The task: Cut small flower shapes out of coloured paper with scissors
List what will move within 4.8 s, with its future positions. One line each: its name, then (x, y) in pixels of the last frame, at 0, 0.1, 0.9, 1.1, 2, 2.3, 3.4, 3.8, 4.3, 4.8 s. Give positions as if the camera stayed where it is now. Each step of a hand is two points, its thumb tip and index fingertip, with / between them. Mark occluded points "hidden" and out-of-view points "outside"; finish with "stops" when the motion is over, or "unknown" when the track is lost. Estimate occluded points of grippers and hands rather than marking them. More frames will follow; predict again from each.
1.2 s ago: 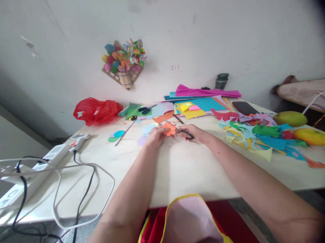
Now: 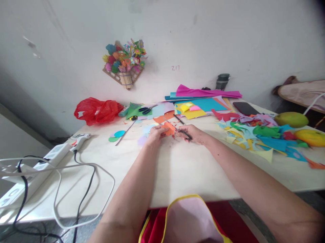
black-handled scissors: (181, 132) (181, 132) (181, 132) (181, 132) (183, 125) (183, 125) (186, 125) (183, 130) stops
orange paper flower: (169, 130) (169, 130) (168, 130) (168, 130) (175, 136) (176, 136) (171, 130) stops
left hand: (170, 129)/(167, 129) (170, 129)/(167, 129) (170, 129)/(166, 130) (169, 130)/(165, 130) (177, 136)/(175, 136) (177, 135)/(174, 136) (173, 130)/(171, 130) stops
right hand: (173, 135)/(176, 135) (173, 136)/(176, 135) (174, 135)/(177, 136) (174, 135)/(177, 135) (177, 134)/(178, 126) (178, 133)/(178, 125) (177, 130)/(181, 127) (176, 134)/(178, 134) stops

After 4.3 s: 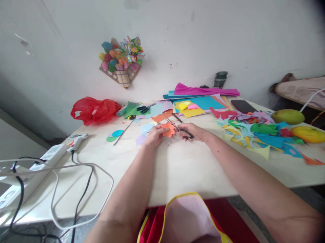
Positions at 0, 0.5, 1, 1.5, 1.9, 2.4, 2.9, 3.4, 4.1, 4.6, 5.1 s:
orange paper flower: (168, 130) (168, 130) (168, 130) (168, 130) (168, 130) (168, 130) (170, 133) (174, 137) (172, 129) (170, 128) (161, 123)
left hand: (170, 129)/(168, 129) (170, 129)/(168, 129) (171, 129)/(168, 129) (170, 129)/(168, 129) (170, 129)/(168, 129) (171, 129)/(168, 129) (173, 133)/(171, 133) (176, 137)/(175, 137) (173, 132)/(173, 131) (173, 130)/(171, 129) (165, 123)/(162, 123)
right hand: (174, 135)/(176, 133) (174, 135)/(176, 134) (174, 134)/(175, 134) (174, 135)/(175, 134) (173, 134)/(177, 134) (173, 134)/(177, 134) (176, 132)/(178, 125) (175, 134)/(175, 126) (177, 131)/(177, 124) (173, 130)/(176, 124) (171, 132)/(175, 133)

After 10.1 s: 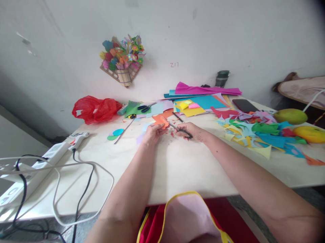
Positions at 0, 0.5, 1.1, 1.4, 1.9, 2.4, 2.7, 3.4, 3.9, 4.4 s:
black-handled scissors: (180, 130) (180, 129) (179, 130) (180, 129) (180, 129) (179, 128) (180, 125) (186, 127) (184, 127) (183, 126)
right hand: (174, 134)/(176, 133) (175, 134)/(176, 133) (172, 135)/(174, 133) (173, 134)/(174, 132) (173, 133)/(174, 132) (171, 131)/(175, 131) (172, 129)/(177, 129) (182, 134)/(186, 134) (178, 133)/(181, 133) (177, 132)/(181, 131)

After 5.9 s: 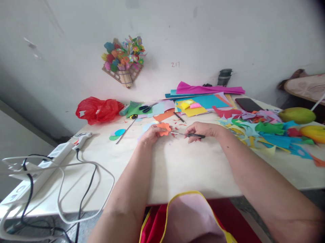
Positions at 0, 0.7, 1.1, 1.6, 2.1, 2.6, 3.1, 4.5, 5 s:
black-handled scissors: (188, 135) (176, 133) (177, 135) (178, 135) (179, 134) (182, 133) (180, 133) stops
right hand: (187, 145)/(186, 141) (178, 145)/(176, 139) (179, 147)/(178, 140) (179, 146)/(178, 139) (181, 145)/(179, 139) (181, 143)/(181, 138) (179, 144)/(180, 138) stops

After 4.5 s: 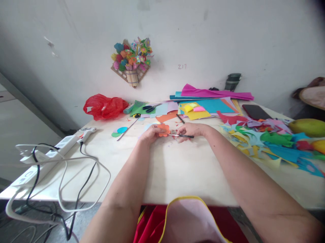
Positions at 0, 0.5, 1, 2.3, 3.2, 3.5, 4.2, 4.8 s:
black-handled scissors: (179, 136) (179, 135) (179, 135) (180, 129) (178, 126) stops
orange paper flower: (163, 130) (163, 130) (163, 130) (159, 122) (164, 122) stops
left hand: (165, 132)/(166, 131) (165, 132)/(165, 130) (164, 132)/(166, 130) (159, 122)/(159, 120) (166, 121)/(165, 121) stops
right hand: (177, 146)/(176, 141) (177, 146)/(177, 140) (177, 145)/(177, 140) (174, 137)/(178, 135) (170, 132)/(176, 131) stops

